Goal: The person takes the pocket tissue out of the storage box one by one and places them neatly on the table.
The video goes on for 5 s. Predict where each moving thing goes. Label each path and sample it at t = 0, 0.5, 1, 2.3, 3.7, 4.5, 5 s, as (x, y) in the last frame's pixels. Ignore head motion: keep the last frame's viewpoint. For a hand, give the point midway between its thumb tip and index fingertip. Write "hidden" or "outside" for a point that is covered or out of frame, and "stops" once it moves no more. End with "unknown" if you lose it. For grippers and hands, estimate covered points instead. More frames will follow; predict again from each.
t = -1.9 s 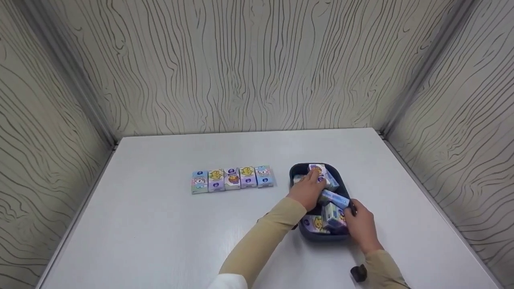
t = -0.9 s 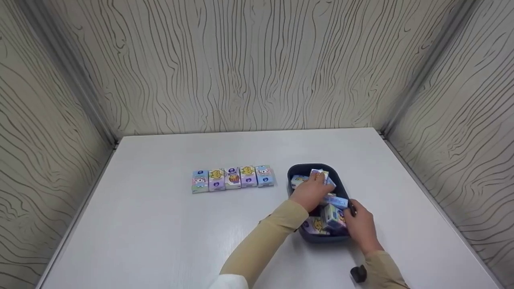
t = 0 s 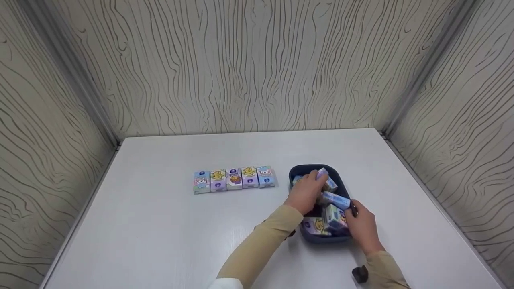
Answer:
purple tissue pack with cartoon girl: (320, 175) (305, 178) (280, 187) (202, 202) stops
left hand: (328, 192) (314, 184) (292, 197) (213, 218) (322, 215) (342, 232) (339, 232)

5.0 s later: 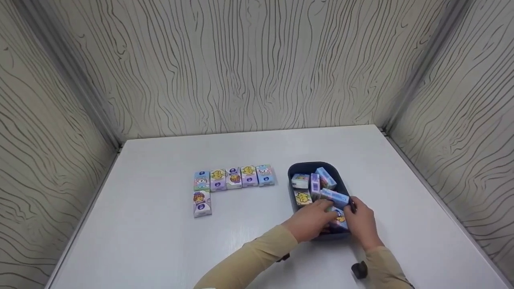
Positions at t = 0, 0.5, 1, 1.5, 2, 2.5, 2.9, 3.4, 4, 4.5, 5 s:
blue tissue pack with cartoon and round logo: (336, 216) (323, 209) (300, 201) (263, 202) (241, 201) (229, 200) (220, 199) stops
left hand: (338, 228) (323, 220) (302, 213) (269, 211) (252, 215) (241, 216) (239, 217) (237, 214) (290, 196) (311, 194) (312, 193)

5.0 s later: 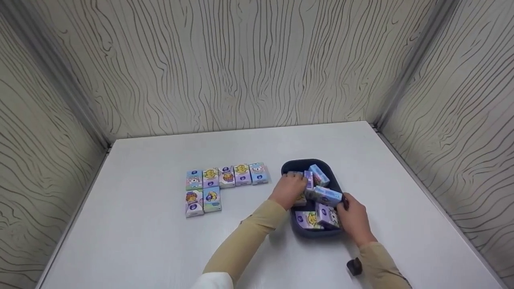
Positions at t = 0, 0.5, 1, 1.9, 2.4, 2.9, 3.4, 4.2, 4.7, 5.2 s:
blue tissue pack with yellow cartoon: (296, 177) (295, 176) (293, 177) (246, 202) (233, 206) (230, 197) stops
left hand: (306, 191) (306, 190) (305, 193) (257, 219) (249, 224) (247, 213) (250, 210) (324, 202) (328, 199) (326, 199)

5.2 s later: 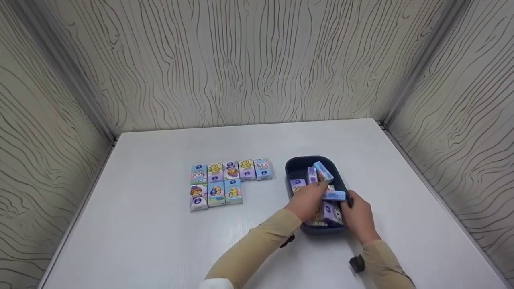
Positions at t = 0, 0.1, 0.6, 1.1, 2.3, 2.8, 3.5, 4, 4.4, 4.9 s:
blue tissue pack with yellow cartoon: (333, 195) (332, 196) (325, 190) (308, 177) (257, 191) (250, 188) stops
left hand: (331, 196) (332, 195) (328, 198) (312, 187) (271, 209) (267, 205) (310, 207) (340, 222) (336, 221) (332, 224)

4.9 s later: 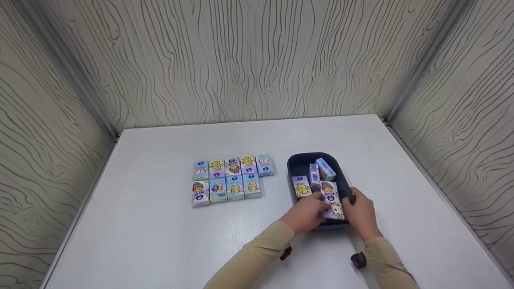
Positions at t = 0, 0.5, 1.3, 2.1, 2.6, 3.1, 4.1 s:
purple tissue pack with white cartoon: (332, 210) (328, 199) (280, 181) (273, 193) (270, 186) stops
left hand: (334, 220) (329, 210) (287, 194) (284, 209) (284, 203) (281, 199) (325, 209)

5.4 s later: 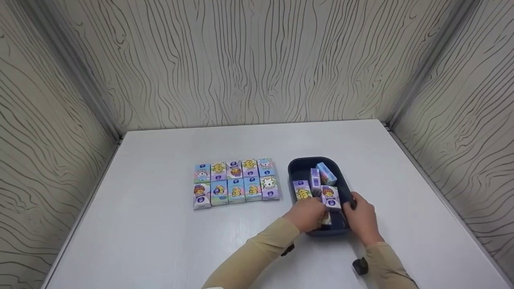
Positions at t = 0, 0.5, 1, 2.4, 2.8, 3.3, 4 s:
purple tissue pack with yellow cartoon: (320, 218) (322, 210) (311, 198) (202, 232) (198, 234) (202, 220) (201, 216)
left hand: (328, 224) (331, 220) (322, 206) (212, 237) (210, 240) (212, 227) (214, 223)

